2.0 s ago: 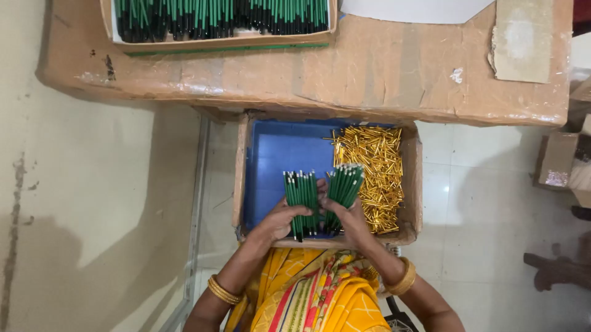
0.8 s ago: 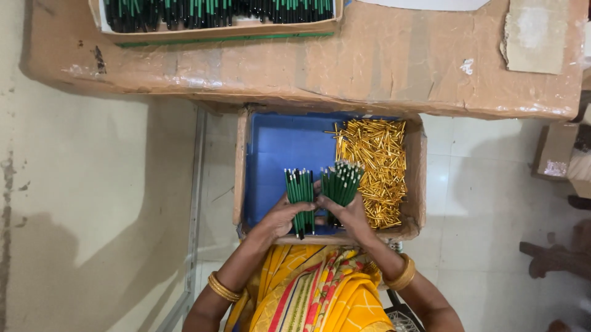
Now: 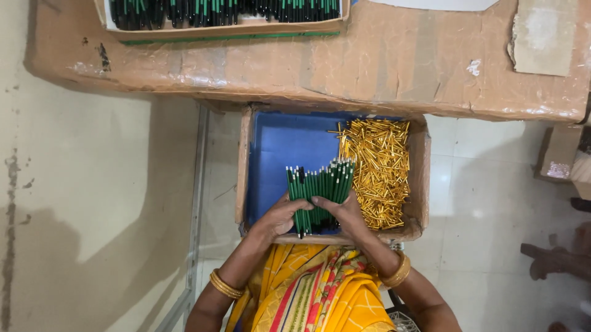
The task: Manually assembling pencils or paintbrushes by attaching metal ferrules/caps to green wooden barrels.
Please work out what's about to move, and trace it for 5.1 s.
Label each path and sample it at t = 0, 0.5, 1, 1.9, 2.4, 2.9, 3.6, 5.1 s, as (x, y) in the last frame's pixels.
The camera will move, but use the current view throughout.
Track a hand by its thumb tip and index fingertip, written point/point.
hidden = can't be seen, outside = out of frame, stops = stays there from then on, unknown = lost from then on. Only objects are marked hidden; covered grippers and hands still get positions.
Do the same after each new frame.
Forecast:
large bundle of green brush handles: (334, 187) (347, 188) (316, 228) (332, 185) (342, 201) (338, 192) (420, 35) (473, 115)
small bundle of green brush handles: (300, 197) (302, 199) (305, 189) (303, 195) (303, 192) (305, 175) hidden hidden
left hand: (311, 207)/(314, 192) (313, 200)/(324, 180) (305, 212)/(328, 188) (309, 202)/(315, 180) (311, 200)/(326, 182) (325, 183)/(337, 168) (461, 63)/outside (455, 96)/(475, 96)
right hand: (315, 201)/(319, 196) (326, 199)/(324, 187) (326, 223)/(315, 205) (316, 198)/(318, 187) (328, 211)/(334, 191) (322, 205)/(331, 178) (393, 56)/(418, 23) (427, 194)/(438, 192)

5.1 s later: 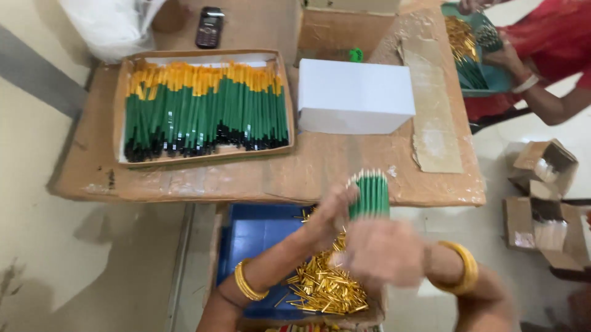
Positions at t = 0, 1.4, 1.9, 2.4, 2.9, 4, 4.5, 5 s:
large bundle of green brush handles: (369, 203) (389, 168) (395, 167) (397, 165) (402, 169) (436, 153) (383, 91) (370, 91)
white cardboard box: (355, 96) (355, 96) (355, 96) (355, 96) (355, 96) (342, 70) (194, 62) (196, 69)
left hand: (358, 191)/(380, 187) (322, 129)/(307, 62) (391, 192)/(388, 153) (400, 181)/(399, 151) (391, 195)/(393, 144) (294, 115)/(269, 78) (231, 137)/(186, 120) (244, 122)/(199, 121)
right hand: (344, 266)/(351, 264) (381, 147)/(395, 150) (377, 164)/(392, 160) (375, 155)/(389, 155) (387, 153)/(398, 155) (437, 132)/(450, 139) (378, 71)/(390, 73) (359, 75)/(371, 78)

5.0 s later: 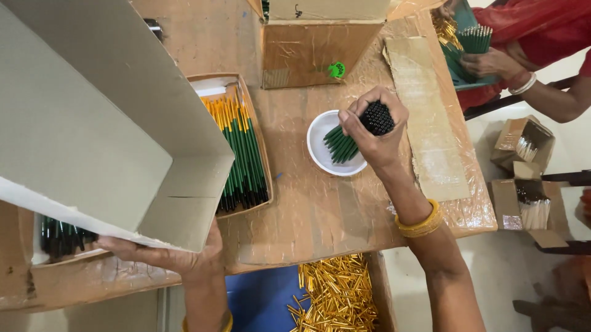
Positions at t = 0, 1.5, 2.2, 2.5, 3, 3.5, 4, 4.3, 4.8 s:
large bundle of green brush handles: (358, 133) (477, 155) (464, 121) (471, 147) (454, 291) (229, 323) outside (241, 328) (248, 326)
white cardboard box: (106, 129) (360, 144) (266, 230) stops
left hand: (193, 199)/(117, 236) (318, 188)/(281, 136) (423, 244)/(413, 194) (421, 237)/(411, 191) (385, 301)/(379, 286) (247, 325)/(249, 314) outside outside outside
right hand: (344, 112)/(359, 115) (486, 127)/(500, 135) (469, 89)/(483, 96) (477, 115)/(488, 125) (502, 313)/(468, 304) outside (307, 324)/(301, 311) (293, 255)/(285, 246) (291, 251)/(284, 243)

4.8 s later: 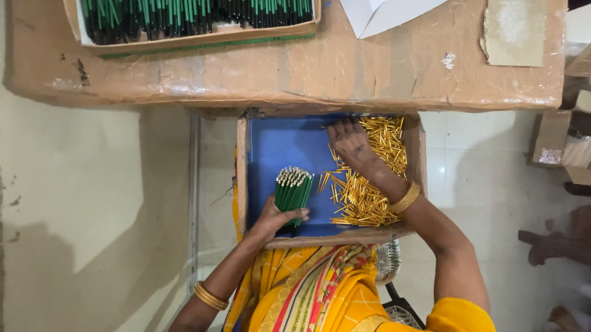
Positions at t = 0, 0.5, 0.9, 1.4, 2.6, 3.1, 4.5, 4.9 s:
large bundle of green brush handles: (293, 194) (280, 189) (283, 188) (272, 184) (285, 183) (271, 202) (267, 194) (272, 193)
green brush handle: hidden (309, 192) (311, 192) (284, 181) stops
gold ferrule brush tip: hidden (333, 159) (329, 163) (288, 160) stops
gold ferrule brush tip: hidden hidden hidden hidden (308, 159) (289, 160) stops
gold ferrule brush tip: hidden hidden hidden hidden hidden hidden (327, 161) (321, 175)
left hand: (307, 213)/(302, 208) (301, 202)/(301, 201) (305, 204)/(302, 200) (289, 196)/(282, 190) (295, 192)/(288, 182) (290, 216)/(286, 215) (290, 208)/(287, 204) (294, 204)/(294, 197)
right hand: (339, 139)/(333, 129) (335, 152)/(332, 154) (328, 163)/(326, 168) (315, 138)/(318, 131) (318, 164)/(316, 162) (318, 181)/(314, 170) (326, 161)/(327, 159) (323, 167)/(323, 168)

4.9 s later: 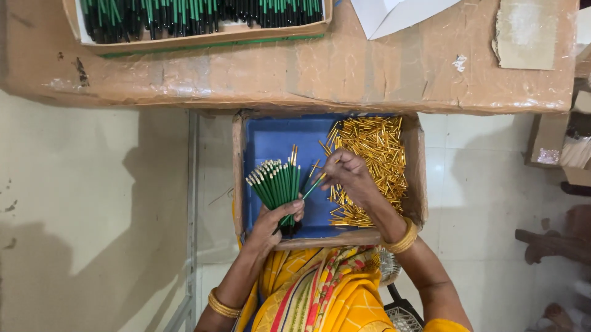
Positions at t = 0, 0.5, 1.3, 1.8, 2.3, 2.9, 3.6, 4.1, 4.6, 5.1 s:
large bundle of green brush handles: (276, 192) (271, 200) (271, 192) (289, 205) (266, 205) (270, 196) (272, 206) (272, 188) (286, 202) (259, 202)
gold ferrule brush tip: hidden hidden (324, 167) (327, 175) (310, 185) hidden hidden hidden hidden hidden
left hand: (299, 203)/(298, 196) (288, 212)/(280, 213) (294, 204)/(294, 198) (301, 211)/(297, 204) (285, 220)/(279, 219) (291, 207)/(290, 200) (284, 216)/(278, 208) (293, 200)/(294, 193) (289, 208)/(282, 195) (280, 216)/(276, 213)
right hand: (328, 165)/(328, 167) (322, 173)/(316, 163) (329, 161)/(326, 163) (322, 173)/(323, 177) (323, 156)/(318, 148) (323, 164)/(321, 167) (325, 158)/(324, 150) (328, 155)/(324, 159) (320, 161)/(319, 158) (325, 134)/(314, 128)

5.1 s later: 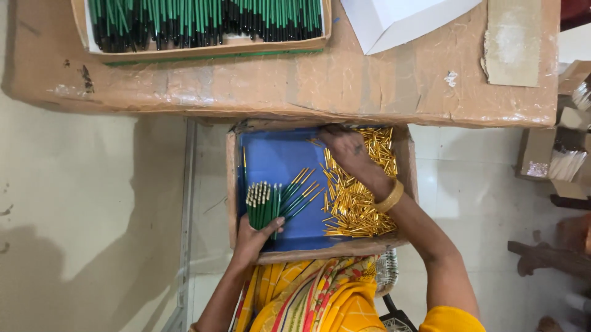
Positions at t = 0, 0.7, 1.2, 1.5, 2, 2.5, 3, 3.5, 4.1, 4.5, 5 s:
large bundle of green brush handles: (261, 206) (283, 204) (260, 198) (268, 194) (294, 212) (263, 199) (277, 197) (275, 206) (273, 193) (280, 195) (285, 207)
gold ferrule brush tip: hidden hidden (310, 163) (319, 169) (316, 174) hidden hidden hidden hidden hidden hidden
gold ferrule brush tip: hidden hidden hidden hidden hidden (312, 161) (322, 171) hidden hidden hidden hidden
gold ferrule brush tip: hidden hidden hidden hidden hidden hidden hidden hidden (328, 163) (329, 176) hidden
left hand: (282, 220)/(278, 218) (298, 210)/(293, 208) (285, 210)/(281, 199) (293, 204)/(292, 201) (294, 214)/(288, 202) (288, 207)/(284, 206) (300, 208)/(292, 206) (282, 218)/(277, 205) (292, 203)/(292, 198) (300, 205)/(300, 202) (285, 214)/(281, 200)
right hand: (328, 142)/(318, 136) (317, 177)/(316, 181) (308, 162)/(308, 159) (323, 165)/(321, 164) (314, 174)/(314, 176) (314, 156)/(314, 155) (318, 172)/(319, 175) (340, 149)/(338, 141) (335, 158)/(334, 156) (334, 167)/(332, 169) (335, 150)/(335, 147)

